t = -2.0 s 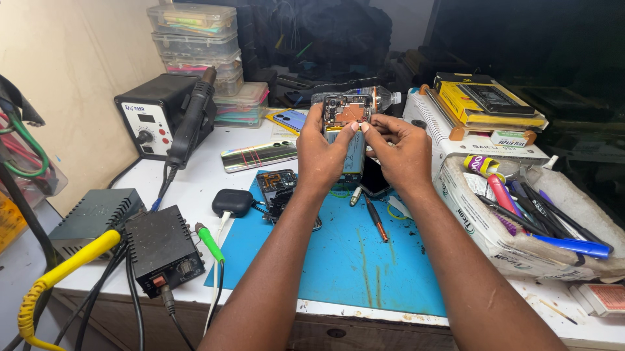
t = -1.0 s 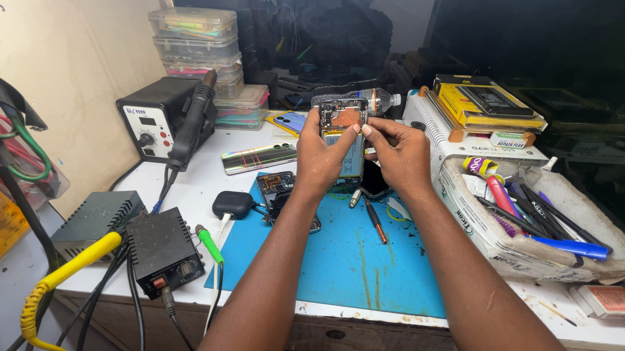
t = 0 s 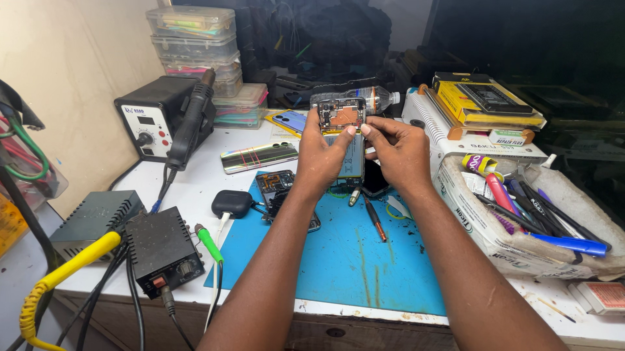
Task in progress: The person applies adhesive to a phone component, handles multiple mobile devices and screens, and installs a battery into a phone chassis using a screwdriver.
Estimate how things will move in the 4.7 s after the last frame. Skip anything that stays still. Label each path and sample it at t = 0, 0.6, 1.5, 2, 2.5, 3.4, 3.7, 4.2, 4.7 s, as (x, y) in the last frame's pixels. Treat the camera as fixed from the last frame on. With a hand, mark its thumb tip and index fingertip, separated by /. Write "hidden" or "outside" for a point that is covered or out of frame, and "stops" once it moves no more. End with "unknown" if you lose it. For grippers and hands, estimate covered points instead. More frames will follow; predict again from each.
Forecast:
opened phone chassis with battery: (343, 140) (340, 140) (251, 132) (249, 142) (248, 144) (343, 159) (348, 163) stops
black motherboard cover: (279, 203) (279, 203) (279, 203) (278, 203) (286, 209) (362, 122) (351, 135) stops
left hand: (352, 129)/(339, 111) (353, 124)/(339, 107) (227, 112)/(229, 110) (189, 138)/(222, 131) (186, 149)/(220, 131) (308, 108)/(364, 120) (315, 106)/(376, 131) stops
right hand: (365, 129)/(365, 122) (363, 129)/(362, 123) (308, 182)/(316, 180) (281, 214)/(275, 192) (286, 214)/(293, 198) (375, 111)/(381, 103) (360, 124)/(366, 116) stops

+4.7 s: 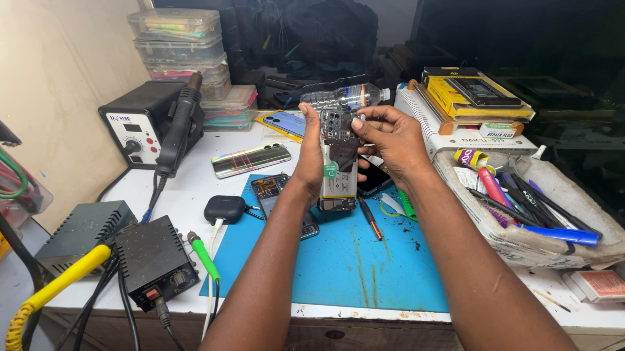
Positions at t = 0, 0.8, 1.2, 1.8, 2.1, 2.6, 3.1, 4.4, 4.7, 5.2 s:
opened phone chassis with battery: (339, 164) (338, 167) (335, 165) (338, 164) (337, 164) (291, 144) (268, 145) (272, 145) (280, 145) (320, 157)
black motherboard cover: (339, 136) (341, 140) (337, 137) (339, 134) (338, 134) (277, 122) (248, 130) (255, 128) (264, 127) (312, 135)
red precision screwdriver: hidden hidden hidden hidden hidden hidden (318, 172) (372, 130) (382, 230) (367, 182)
left hand: (305, 106)/(365, 128) (344, 122)/(358, 140) (338, 118)/(354, 137) (338, 118)/(356, 133) (337, 118)/(354, 135) (263, 109)/(289, 115) (229, 121)/(253, 120) (238, 122)/(263, 120) (246, 119)/(270, 120) (296, 115)/(320, 125)
right hand: (354, 122)/(356, 114) (349, 131)/(372, 122) (351, 126)/(353, 121) (358, 117)/(360, 117) (363, 117)/(359, 120) (355, 145)/(357, 152) (309, 188)/(325, 184) (358, 147)/(364, 153) (373, 247)/(370, 236) (365, 197)/(381, 196)

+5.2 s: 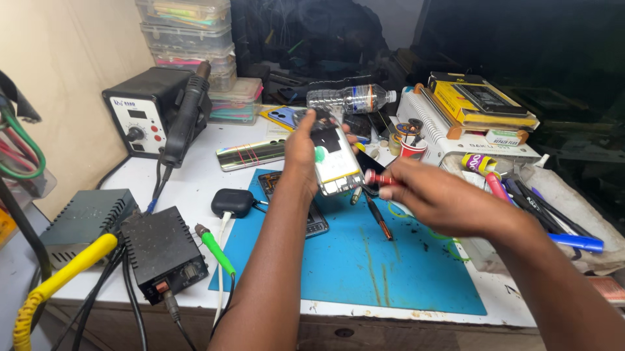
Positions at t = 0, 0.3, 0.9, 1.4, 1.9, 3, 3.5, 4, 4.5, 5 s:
opened phone chassis with battery: (332, 153) (348, 173) (351, 182) (351, 182) (352, 179) (351, 180) (352, 181) stops
black motherboard cover: (324, 131) (349, 151) (355, 163) (356, 163) (357, 160) (358, 160) stops
red precision screwdriver: (383, 180) (367, 120) (371, 143) (370, 146) (365, 132) (390, 120) (385, 119) stops
left hand: (310, 110)/(334, 121) (344, 130)/(372, 149) (349, 139)/(375, 156) (351, 139)/(375, 158) (351, 139)/(371, 145) (350, 139)/(376, 154) (352, 139)/(377, 159) stops
right hand: (381, 195)/(396, 195) (362, 129)/(372, 136) (360, 152)/(360, 152) (358, 156)/(361, 153) (367, 139)/(362, 142) (382, 120)/(407, 99) (380, 120)/(400, 98) (379, 117)/(403, 98) (385, 116)/(402, 103) (380, 118)/(402, 98)

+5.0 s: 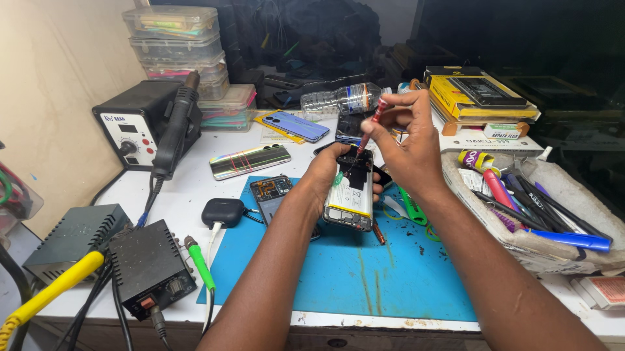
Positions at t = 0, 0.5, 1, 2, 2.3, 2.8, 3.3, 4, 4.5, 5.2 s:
opened phone chassis with battery: (351, 188) (304, 157) (299, 156) (305, 157) (337, 172) (344, 178) stops
black motherboard cover: (355, 166) (291, 140) (284, 139) (293, 139) (338, 148) (351, 151) stops
red precision screwdriver: (372, 125) (398, 158) (384, 179) (380, 174) (385, 136) (391, 130) (393, 128) (390, 132) (389, 134) (398, 132)
left hand: (346, 147)/(373, 163) (273, 130)/(300, 132) (264, 133)/(295, 130) (274, 129)/(302, 131) (335, 133)/(361, 156) (348, 142)/(370, 158) (350, 143)/(370, 158) (348, 142)/(370, 156) stops
right hand: (368, 123)/(389, 100) (382, 172)/(389, 162) (378, 195)/(377, 186) (372, 187)/(383, 185) (370, 144)/(379, 150) (377, 137)/(380, 132) (381, 136)/(382, 131) (384, 140)/(383, 129) (385, 141)/(382, 134) (373, 140)/(378, 136)

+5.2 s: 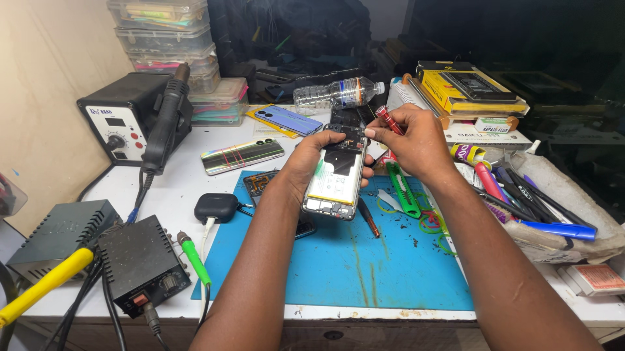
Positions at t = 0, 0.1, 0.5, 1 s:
opened phone chassis with battery: (336, 172) (335, 172) (334, 171) (289, 147)
black motherboard cover: (343, 147) (342, 147) (341, 146) (273, 130)
red precision screwdriver: (392, 124) (392, 122) (405, 101) (350, 147)
left hand: (340, 136)/(362, 145) (340, 135)/(362, 145) (338, 135)/(363, 145) (260, 127)/(285, 120)
right hand: (367, 132)/(372, 129) (369, 130)/(373, 128) (409, 88)/(409, 81) (342, 146)/(358, 121)

